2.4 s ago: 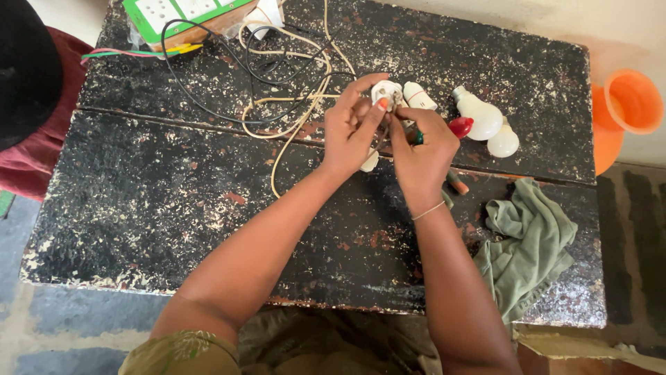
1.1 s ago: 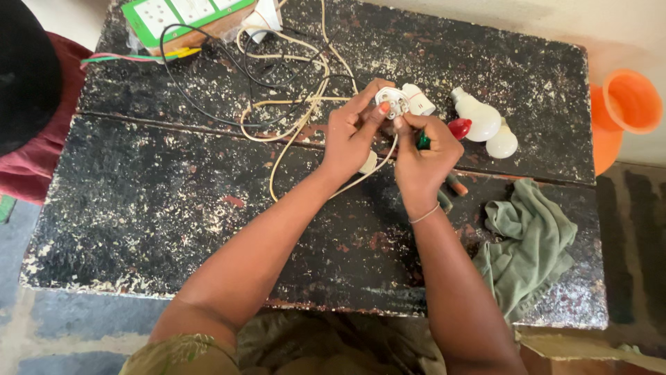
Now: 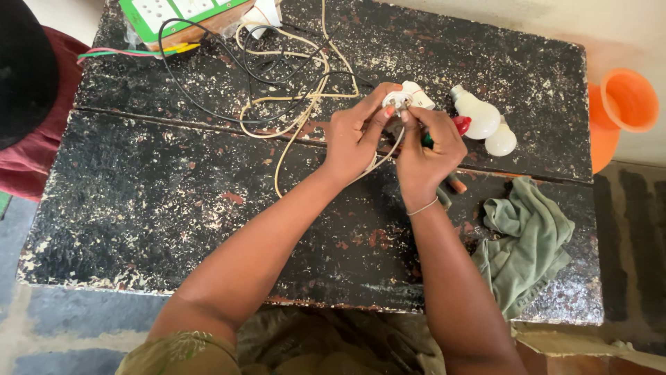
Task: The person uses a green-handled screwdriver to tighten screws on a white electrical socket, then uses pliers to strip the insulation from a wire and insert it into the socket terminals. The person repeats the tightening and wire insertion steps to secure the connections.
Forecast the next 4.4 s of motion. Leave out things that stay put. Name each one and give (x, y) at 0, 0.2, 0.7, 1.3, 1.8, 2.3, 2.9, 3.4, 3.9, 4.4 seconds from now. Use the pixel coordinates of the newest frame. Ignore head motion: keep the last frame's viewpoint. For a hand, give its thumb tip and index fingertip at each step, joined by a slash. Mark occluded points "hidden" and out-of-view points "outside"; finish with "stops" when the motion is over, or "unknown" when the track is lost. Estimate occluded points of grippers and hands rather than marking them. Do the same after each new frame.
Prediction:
white round electrical socket: (396, 102) (396, 102) (400, 105) (403, 104) (383, 95) (382, 99) (382, 99) stops
green-handled screwdriver: (428, 141) (426, 138) (430, 136) (431, 136) (436, 117) (463, 112) (452, 107) (441, 116) stops
left hand: (390, 107)/(396, 84) (390, 108)/(397, 86) (395, 109)/(400, 83) (392, 113)/(401, 84) (379, 98)/(380, 75) (379, 102)/(380, 75) (378, 105)/(377, 81) (382, 105)/(381, 83) stops
right hand: (407, 111)/(412, 109) (407, 113)/(412, 114) (409, 112)/(414, 114) (411, 114)/(415, 115) (423, 117)/(421, 103) (457, 101)/(486, 98) (463, 103)/(474, 102) (457, 113)/(464, 124) stops

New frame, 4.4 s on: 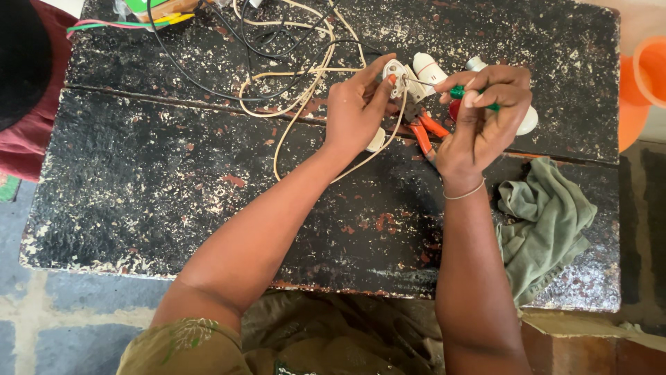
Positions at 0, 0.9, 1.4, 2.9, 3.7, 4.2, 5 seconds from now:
green-handled screwdriver: (456, 92) (455, 94) (455, 95) (468, 85) (463, 85) (461, 84) (462, 72)
right hand: (475, 87)/(480, 99) (475, 91)/(481, 97) (466, 94)/(482, 102) (487, 76)/(522, 61) (477, 79)/(518, 58) (482, 82)/(519, 50) (504, 74)/(531, 39)

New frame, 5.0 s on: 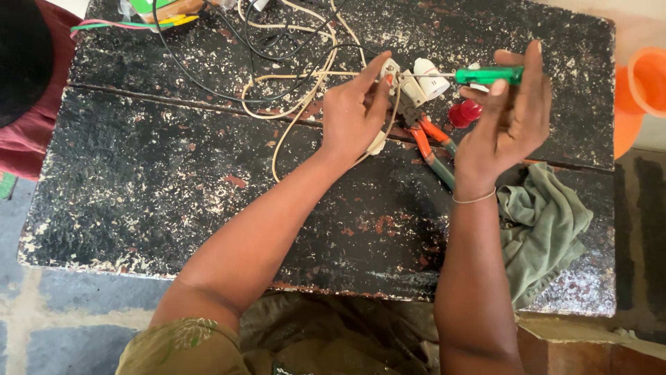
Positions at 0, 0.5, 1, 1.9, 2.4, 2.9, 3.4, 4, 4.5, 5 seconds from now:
right hand: (503, 79)/(529, 45) (507, 71)/(532, 46) (498, 71)/(520, 57) (504, 75)/(522, 53) (512, 82)/(534, 59) (509, 83)/(533, 60) (507, 82)/(530, 57) (506, 77)/(526, 74) (501, 77)/(522, 73) (507, 72)/(532, 51)

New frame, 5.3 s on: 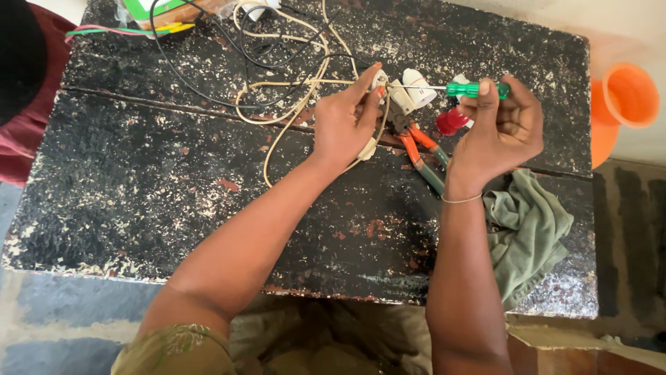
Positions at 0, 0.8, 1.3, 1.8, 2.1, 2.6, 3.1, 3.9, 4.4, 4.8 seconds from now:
white round electrical socket: (380, 82) (376, 82) (379, 83) (382, 85) (382, 85) (385, 86) (385, 87) (380, 85) (369, 74) (361, 62)
green-handled screwdriver: (452, 90) (447, 84) (450, 91) (453, 87) (453, 86) (456, 90) (455, 91) (521, 73) (464, 95) (447, 99)
left hand: (379, 90)/(378, 63) (375, 87)/(373, 61) (376, 92)/(377, 61) (380, 92)/(380, 64) (381, 92)/(380, 64) (382, 94)/(384, 65) (381, 94)/(384, 64) (375, 89)/(379, 62) (361, 71)/(362, 53) (347, 60)/(353, 41)
right hand: (490, 82)/(507, 76) (474, 87)/(512, 67) (476, 87)/(504, 69) (485, 83)/(514, 61) (485, 82)/(514, 59) (483, 80)/(500, 74) (483, 81)/(510, 66) (540, 80)/(554, 80) (455, 94)/(466, 95) (442, 113)/(446, 107)

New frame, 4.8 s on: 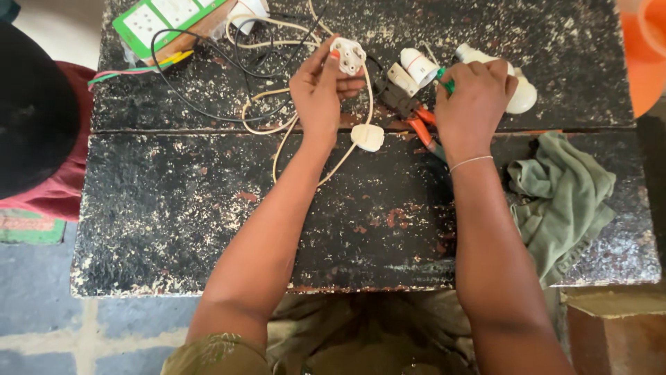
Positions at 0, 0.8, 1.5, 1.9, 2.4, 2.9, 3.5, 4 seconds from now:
white round electrical socket: (348, 56) (300, 39) (362, 66) (340, 75) (338, 75) hidden hidden hidden
orange and green-handled pliers: (420, 121) (420, 121) (420, 121) (420, 121) (420, 121) (413, 121) (418, 99) (404, 80)
cream electrical wire: (292, 109) (269, 121) (293, 101) (286, 107) (277, 97) stops
black electrical wire: (223, 119) (213, 117) (222, 121) (222, 118) (212, 117) (209, 115) (207, 103) (204, 104)
left hand: (333, 57)/(336, 37) (283, 46)/(281, 16) (352, 65)/(355, 42) (333, 69)/(330, 52) (385, 84)/(382, 72) (352, 69)/(354, 46) (345, 62)/(341, 41) (339, 59)/(337, 39)
right hand: (443, 90)/(445, 83) (386, 85)/(379, 78) (390, 79)/(392, 73) (393, 77)/(388, 60) (393, 79)/(389, 69) (405, 153)/(426, 127) (429, 122)/(425, 120) (426, 144)/(397, 82)

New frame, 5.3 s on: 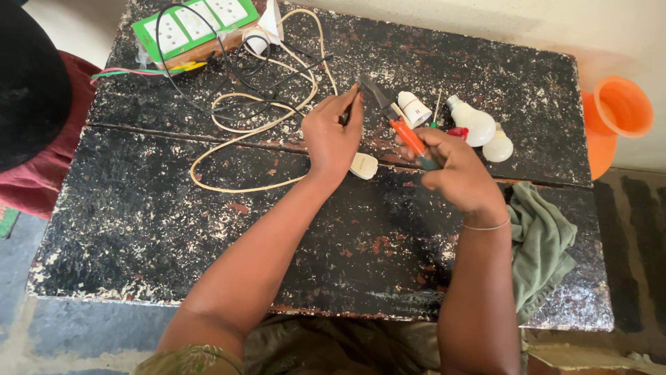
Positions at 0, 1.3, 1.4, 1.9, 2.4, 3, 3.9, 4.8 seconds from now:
left hand: (357, 97)/(355, 86) (362, 103)/(359, 105) (362, 103)/(359, 103) (362, 104)/(359, 102) (355, 95)/(352, 85) (345, 88)/(342, 75) (348, 90)/(352, 80) (349, 88)/(350, 78)
right hand: (429, 184)/(404, 148) (441, 186)/(418, 158) (440, 185)/(418, 157) (440, 181)/(425, 161) (429, 184)/(403, 148) (430, 182)/(407, 143) (433, 183)/(408, 151) (430, 186)/(403, 155)

